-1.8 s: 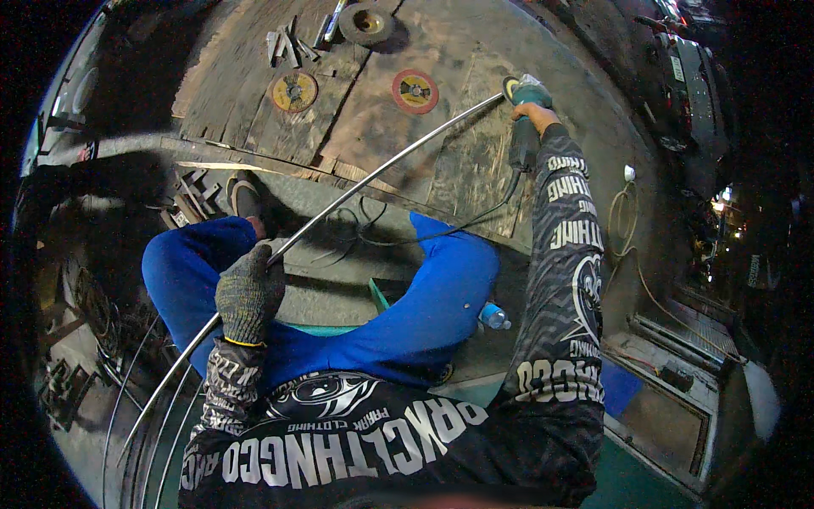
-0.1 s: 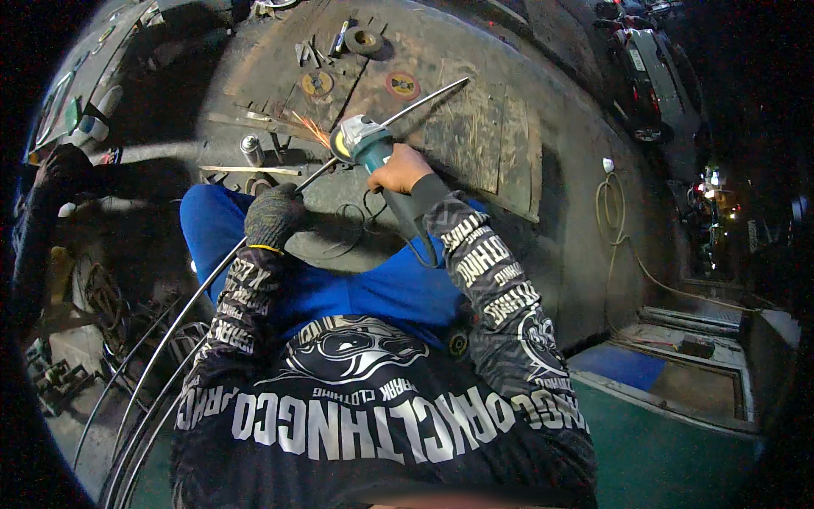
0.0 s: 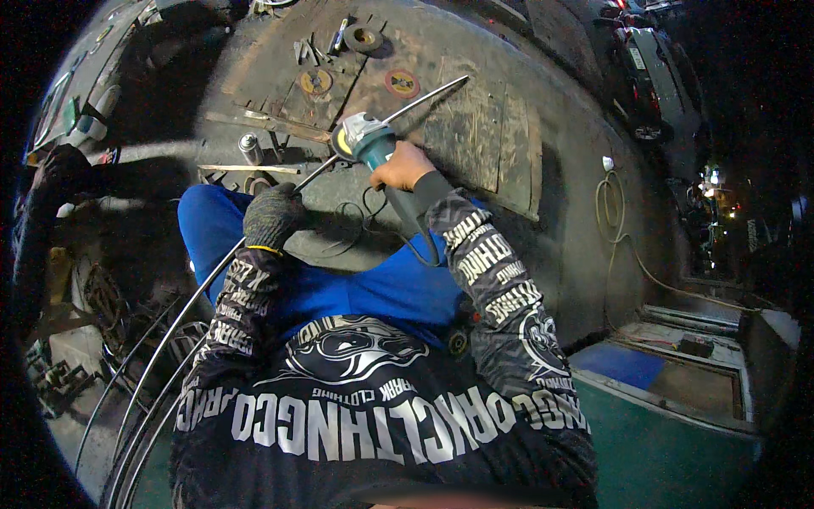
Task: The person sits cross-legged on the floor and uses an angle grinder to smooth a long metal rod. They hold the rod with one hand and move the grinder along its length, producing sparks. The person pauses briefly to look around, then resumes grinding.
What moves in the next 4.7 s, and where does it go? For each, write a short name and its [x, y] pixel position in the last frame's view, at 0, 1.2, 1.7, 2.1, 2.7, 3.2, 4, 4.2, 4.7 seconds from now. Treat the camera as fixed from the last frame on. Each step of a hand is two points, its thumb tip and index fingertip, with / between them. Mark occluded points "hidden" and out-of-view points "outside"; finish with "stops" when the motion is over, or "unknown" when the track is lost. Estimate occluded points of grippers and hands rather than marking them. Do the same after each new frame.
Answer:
teal angle grinder: [382, 159] [494, 97] [464, 113] [423, 137] [375, 152] [376, 151] [468, 113] [478, 103] [484, 99]
right hand: [372, 183]/[395, 161] [485, 95]/[476, 97] [449, 120]/[461, 121] [411, 149]/[431, 139] [371, 179]/[387, 162] [370, 179]/[391, 161] [453, 123]/[455, 119] [463, 107]/[461, 110] [472, 101]/[472, 106]

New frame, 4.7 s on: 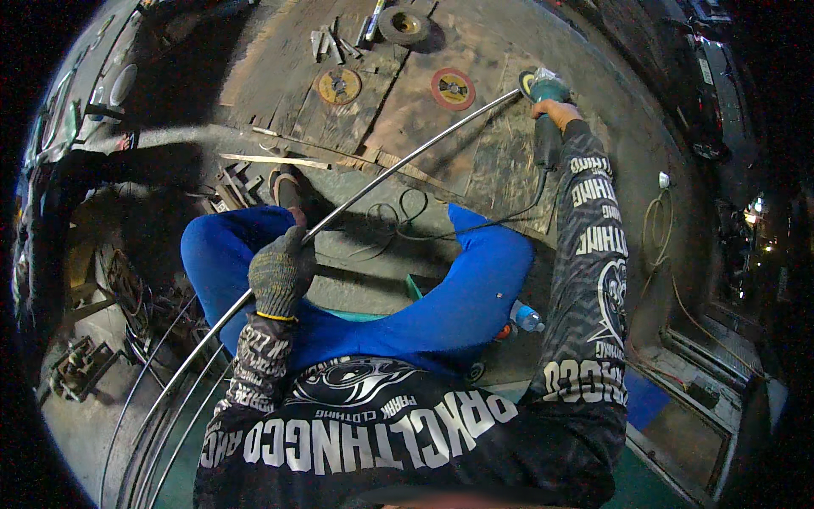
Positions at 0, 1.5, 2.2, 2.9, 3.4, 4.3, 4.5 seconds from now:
teal angle grinder: [548, 112] [439, 174] [554, 119] [528, 130] [447, 178] [493, 160] [527, 142]
long metal rod: [313, 233] [326, 214] [321, 235] [323, 231] [329, 219] [324, 226] [323, 230]
left hand: [307, 240]/[302, 235] [319, 225]/[312, 226] [317, 248]/[310, 232] [317, 244]/[311, 237] [322, 231]/[318, 232] [318, 235]/[316, 225] [316, 242]/[313, 229]
right hand: [534, 113]/[533, 117] [424, 202]/[452, 178] [538, 129]/[539, 127] [512, 144]/[518, 138] [424, 201]/[449, 181] [473, 181]/[495, 170] [506, 149]/[518, 145]

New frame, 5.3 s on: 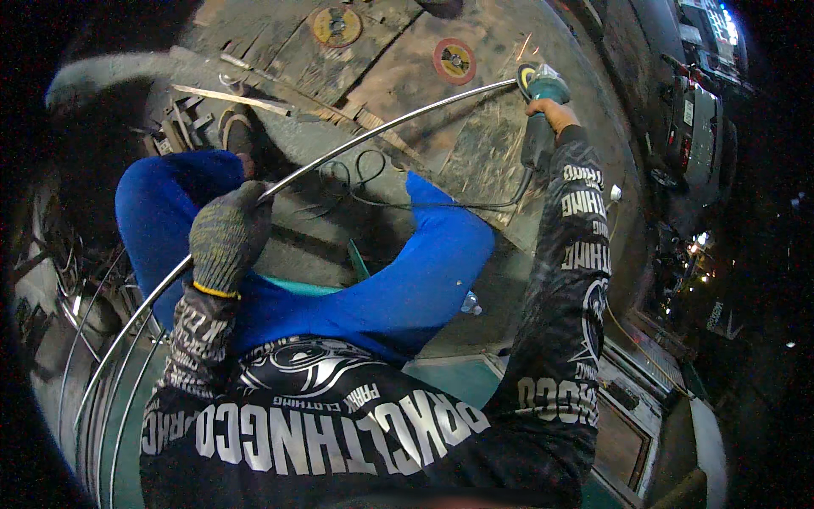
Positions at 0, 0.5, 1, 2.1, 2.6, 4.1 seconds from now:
teal angle grinder: [544, 109] [480, 123] [402, 173] [515, 131] [550, 111] [382, 168]
long metal rod: [272, 192] [280, 184] [285, 166] [271, 187] [268, 195] [284, 160]
left hand: [263, 207]/[264, 184] [271, 195]/[267, 185] [277, 182]/[268, 180] [265, 199]/[259, 188] [259, 212]/[258, 185] [275, 174]/[268, 173]
right hand: [528, 106]/[534, 111] [457, 130]/[479, 129] [373, 189]/[412, 159] [490, 142]/[501, 137] [540, 105]/[540, 109] [358, 190]/[391, 164]

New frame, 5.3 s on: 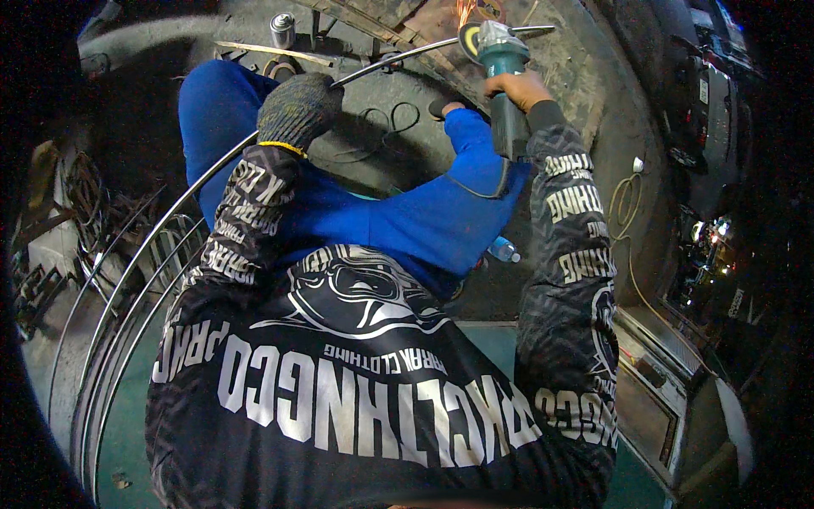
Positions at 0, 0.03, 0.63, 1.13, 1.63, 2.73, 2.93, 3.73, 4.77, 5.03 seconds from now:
teal angle grinder: [506, 81] [509, 81] [545, 72] [571, 63] [623, 251] [603, 55] [623, 57] [629, 31] [625, 35] [634, 36]
long metal rod: [340, 84] [341, 83] [331, 96] [329, 102] [380, 256] outside outside outside outside outside
left hand: [338, 95]/[326, 97] [338, 95]/[325, 98] [333, 99]/[320, 101] [321, 110]/[316, 100] [359, 265]/[356, 255] [347, 1]/outside outside outside outside outside
right hand: [481, 88]/[494, 88] [484, 88]/[497, 88] [528, 72]/[533, 78] [556, 60]/[559, 67] [610, 226]/[611, 220] [600, 50]/[582, 47] [624, 45]/[607, 41] [628, 22]/[616, 21] [624, 25]/[611, 25] [632, 23]/[619, 25]

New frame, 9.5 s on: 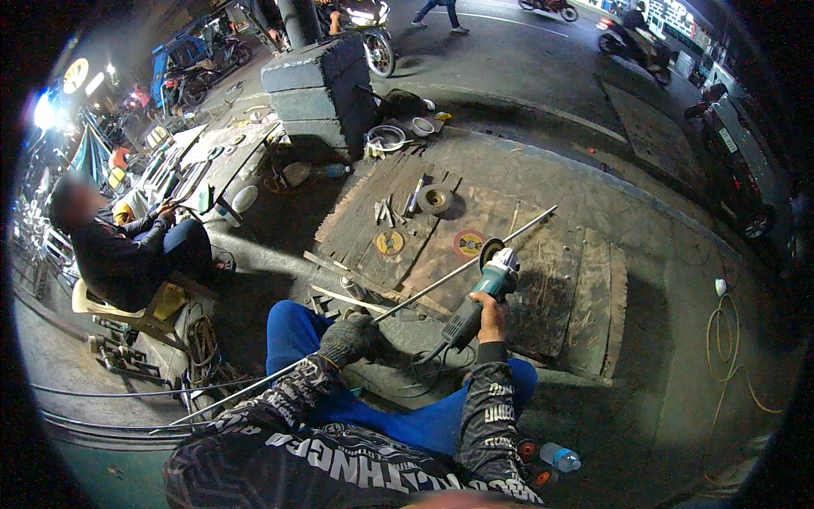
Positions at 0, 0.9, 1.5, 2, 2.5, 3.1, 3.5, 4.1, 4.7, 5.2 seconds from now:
teal angle grinder: [485, 291] [486, 296] [452, 308] [398, 345] [431, 367] [456, 346] [401, 341] [436, 317] [450, 327] [431, 316]
long metal rod: [379, 318] [384, 321] [321, 311] [276, 312] [257, 367] [253, 373] [270, 342] [320, 330] [363, 334] [343, 347]
left hand: [374, 331]/[370, 325] [371, 343]/[371, 335] [314, 324]/[317, 320] [270, 324]/[277, 322] [289, 357]/[289, 354] [284, 361]/[280, 363] [263, 354]/[261, 349] [312, 346]/[314, 342] [453, 393]/[452, 388] [359, 353]/[359, 351]
right hand: [475, 293]/[478, 290] [473, 295]/[477, 294] [444, 306]/[445, 304] [394, 345]/[395, 340] [433, 365]/[431, 358] [455, 342]/[452, 336] [394, 348]/[394, 343] [425, 320]/[421, 319] [485, 318]/[473, 317] [433, 315]/[427, 308]

